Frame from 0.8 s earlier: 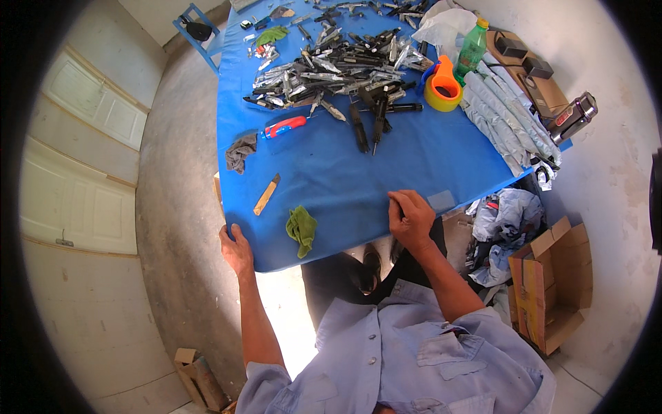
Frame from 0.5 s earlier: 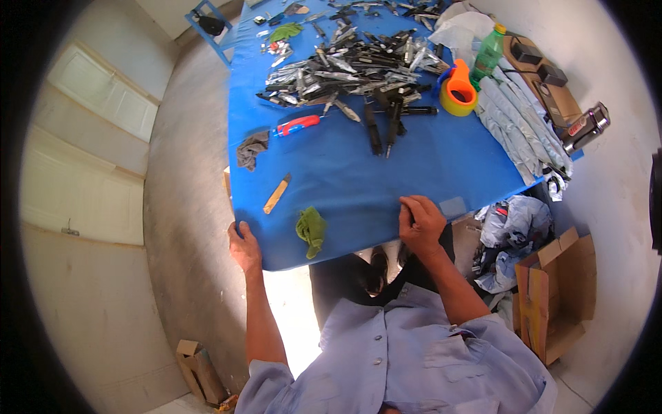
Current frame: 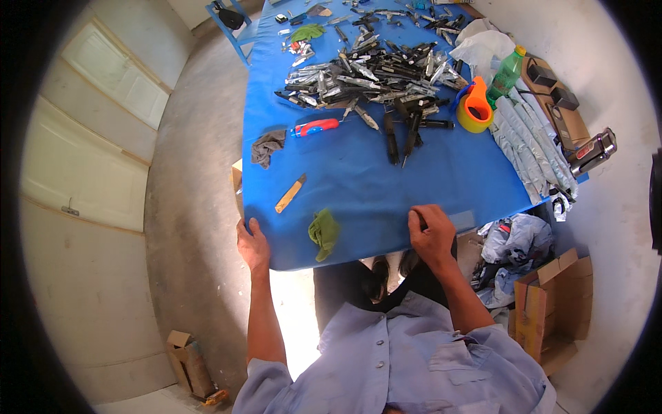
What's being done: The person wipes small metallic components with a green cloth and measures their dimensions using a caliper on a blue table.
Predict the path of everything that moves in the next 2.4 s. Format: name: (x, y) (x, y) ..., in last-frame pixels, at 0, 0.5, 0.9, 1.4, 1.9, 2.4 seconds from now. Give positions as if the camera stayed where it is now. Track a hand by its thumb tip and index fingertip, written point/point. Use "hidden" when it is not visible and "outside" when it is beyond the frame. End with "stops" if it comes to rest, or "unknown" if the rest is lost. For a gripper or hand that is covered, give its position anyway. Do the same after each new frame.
small silver metal component: (366, 117) (362, 113) (375, 132) (384, 228) (396, 262) (387, 266)
left hand: (252, 220)/(244, 219) (255, 221)/(246, 219) (257, 220)/(247, 219) (252, 216)/(241, 215) (307, 242)/(298, 234) (365, 279)/(359, 272)
right hand: (415, 213)/(415, 208) (371, 126)/(376, 122) (380, 142)/(383, 136) (385, 250)/(390, 235) (395, 276)/(403, 261) (390, 276)/(399, 263)

